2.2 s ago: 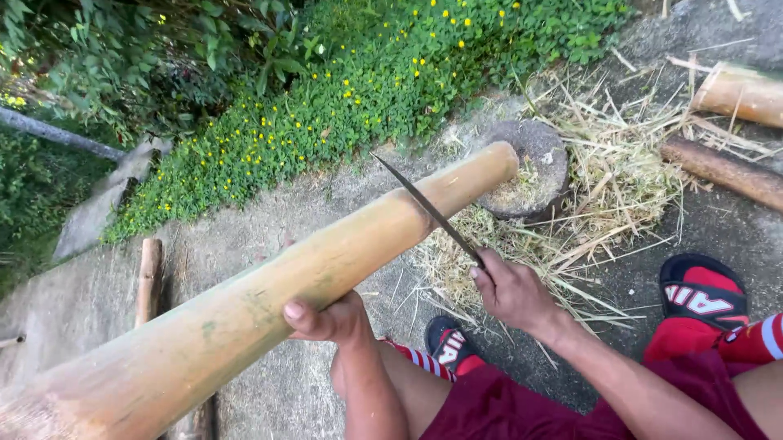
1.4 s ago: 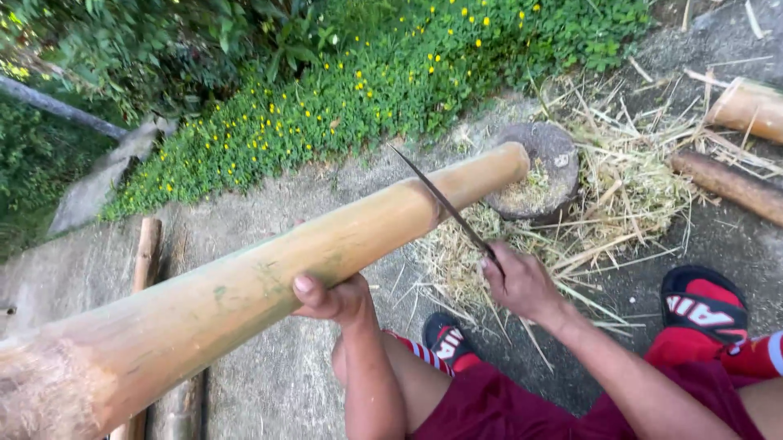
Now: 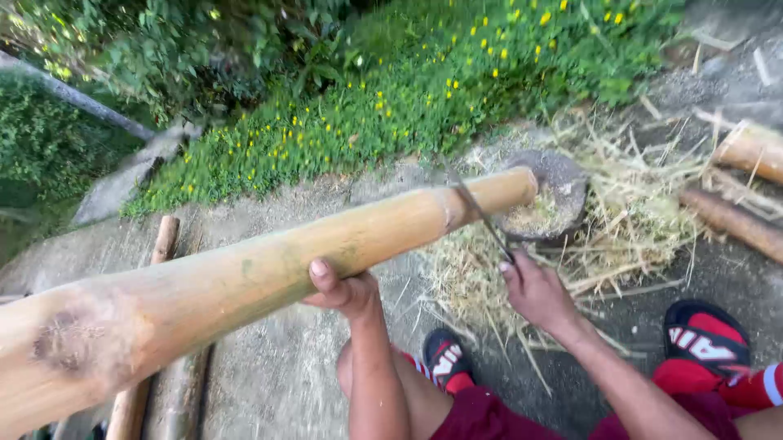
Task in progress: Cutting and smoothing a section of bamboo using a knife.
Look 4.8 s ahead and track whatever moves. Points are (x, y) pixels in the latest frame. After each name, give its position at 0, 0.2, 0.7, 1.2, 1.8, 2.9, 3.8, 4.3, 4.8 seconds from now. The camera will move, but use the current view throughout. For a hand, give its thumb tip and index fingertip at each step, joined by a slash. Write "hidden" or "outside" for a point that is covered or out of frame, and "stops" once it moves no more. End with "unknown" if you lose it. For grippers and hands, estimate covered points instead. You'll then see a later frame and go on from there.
long thick bamboo pole: (318, 248) (321, 244) (323, 255) (318, 247) (319, 251) (307, 257) (299, 257) (303, 258) (313, 262)
large curved knife: (488, 224) (506, 217) (492, 231) (471, 224) (485, 232) (506, 227) (468, 235) (457, 239) (457, 253)
left hand: (322, 262)/(281, 244) (325, 261)/(279, 246) (323, 263)/(280, 249) (316, 261)/(271, 254) (319, 264)/(274, 258) (305, 264)/(264, 263) (302, 263)/(267, 268) (305, 265)/(268, 272) (313, 268)/(269, 273)
right hand: (516, 264)/(517, 267) (516, 257)/(514, 261) (511, 264)/(513, 268) (494, 273)/(493, 269) (501, 278)/(502, 281) (512, 266)/(510, 268) (501, 277)/(505, 275) (483, 290)/(486, 283) (481, 287)/(487, 278)

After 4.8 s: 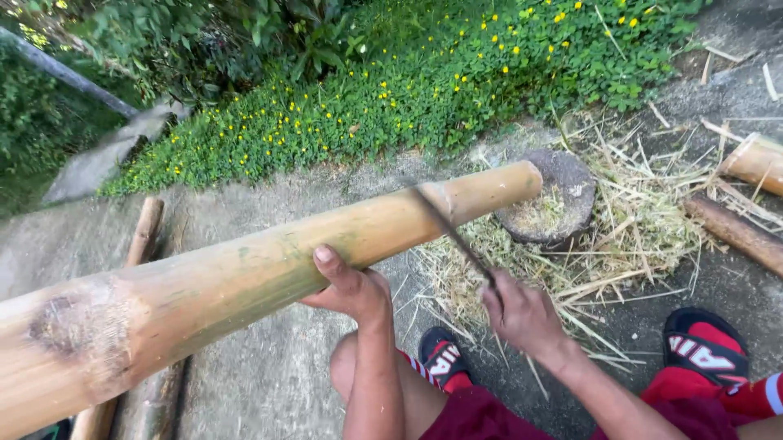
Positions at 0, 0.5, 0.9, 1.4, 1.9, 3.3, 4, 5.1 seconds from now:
long thick bamboo pole: (321, 246) (320, 246) (321, 236) (314, 239) (306, 233) (313, 236) (291, 238) (303, 248)
large curved knife: (462, 244) (503, 229) (510, 218) (481, 236) (508, 221) (527, 219) (527, 223) (488, 230)
left hand: (322, 251)/(273, 256) (324, 250)/(276, 252) (317, 250)/(271, 250) (308, 250)/(258, 244) (302, 236)/(255, 248) (318, 240)/(275, 229) (278, 237)/(258, 228) (297, 244)/(267, 242)
right hand: (486, 280)/(491, 272) (517, 269)/(519, 267) (528, 265)/(528, 269) (511, 264)/(514, 270) (526, 262)/(532, 237) (533, 258)/(533, 243) (537, 251)/(530, 252) (504, 263)/(501, 258)

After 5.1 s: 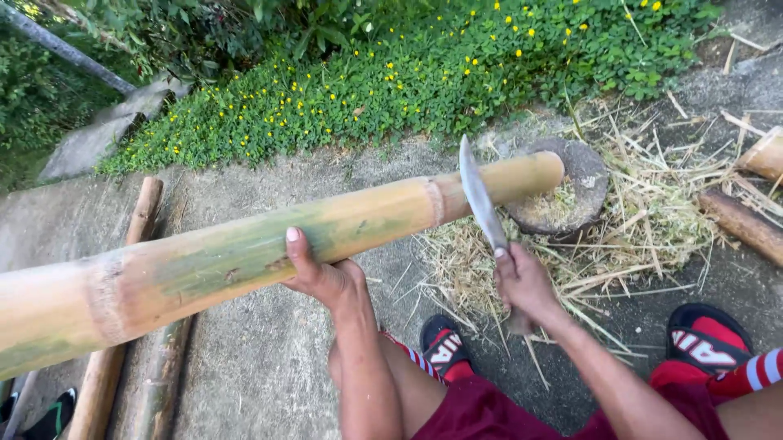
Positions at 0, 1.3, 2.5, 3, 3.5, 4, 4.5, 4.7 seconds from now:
large curved knife: (489, 222) (483, 223) (506, 225) (483, 223) (488, 222) (520, 229) (531, 226) (482, 229)
left hand: (294, 231)/(264, 228) (305, 239)/(270, 232) (310, 239)/(279, 229) (313, 233)/(280, 221) stops
right hand: (504, 256)/(501, 252) (501, 268)/(496, 266) (507, 257)/(502, 259) (496, 260)/(492, 260) (503, 258)/(497, 257) (517, 262)/(513, 255) (519, 257)/(513, 255) (495, 268)/(490, 267)

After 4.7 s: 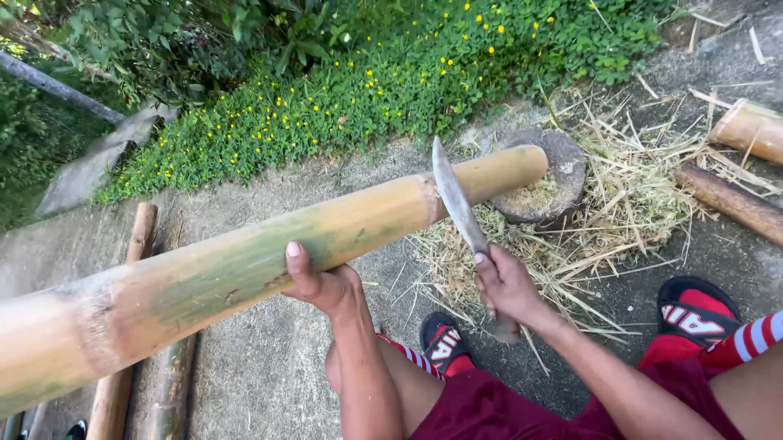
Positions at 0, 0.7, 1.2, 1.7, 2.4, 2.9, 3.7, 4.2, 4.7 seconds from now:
long thick bamboo pole: (295, 246) (293, 247) (292, 240) (299, 240) (301, 246) (302, 237) (305, 237) (304, 233) (296, 240)
large curved knife: (467, 222) (514, 214) (493, 209) (475, 218) (517, 220) (491, 213) (510, 216) (499, 213) (458, 226)
left hand: (295, 245)/(263, 235) (292, 244)/(259, 233) (295, 247)/(263, 230) (301, 248)/(270, 228) (300, 249)/(265, 234) (304, 256)/(279, 222) (308, 250)/(283, 213) (309, 237)/(273, 225) (297, 235)/(256, 236)
right hand: (484, 260)/(479, 259) (509, 245)/(505, 236) (502, 247)/(499, 231) (493, 252)/(488, 249) (509, 250)/(503, 252) (503, 253)/(498, 243) (511, 247)/(505, 251) (506, 252)/(501, 245) (481, 271)/(477, 261)

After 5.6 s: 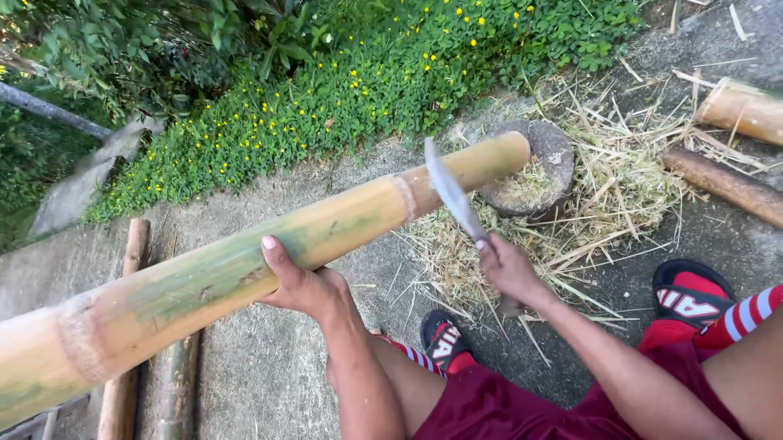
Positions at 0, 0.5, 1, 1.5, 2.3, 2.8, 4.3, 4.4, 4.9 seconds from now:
large curved knife: (466, 215) (493, 209) (507, 212) (492, 215) (476, 219) (420, 239) (469, 217) (450, 227) (479, 214)
left hand: (271, 243)/(230, 257) (271, 246)/(231, 261) (278, 248)/(237, 255) (280, 245)/(240, 259) (274, 255)/(241, 266) (273, 259)/(237, 271) (265, 255)/(233, 269) stops
right hand: (484, 251)/(483, 251) (488, 248)/(485, 236) (499, 252)/(496, 234) (493, 254)/(490, 241) (479, 250)/(471, 246) (452, 269)/(447, 271) (479, 256)/(476, 257) (468, 260)/(466, 263) (491, 253)/(482, 241)

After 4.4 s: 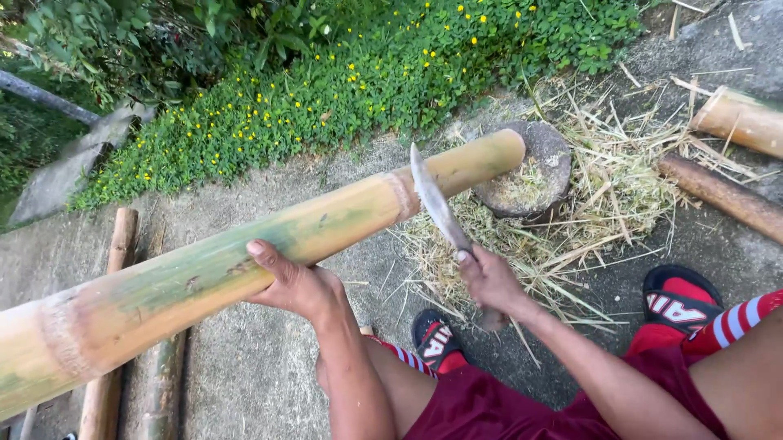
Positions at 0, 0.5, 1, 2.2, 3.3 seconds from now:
long thick bamboo pole: (263, 249) (263, 246) (269, 247) (259, 250) (264, 327)
large curved knife: (447, 222) (475, 211) (510, 211) (551, 214) (542, 237)
left hand: (256, 245)/(225, 257) (257, 249)/(226, 262) (259, 246)/(226, 260) (251, 243)/(214, 261) (294, 339)/(228, 323)
right hand: (463, 257)/(461, 259) (486, 251)/(478, 239) (497, 246)/(492, 238) (538, 245)/(537, 237) (552, 284)/(556, 273)

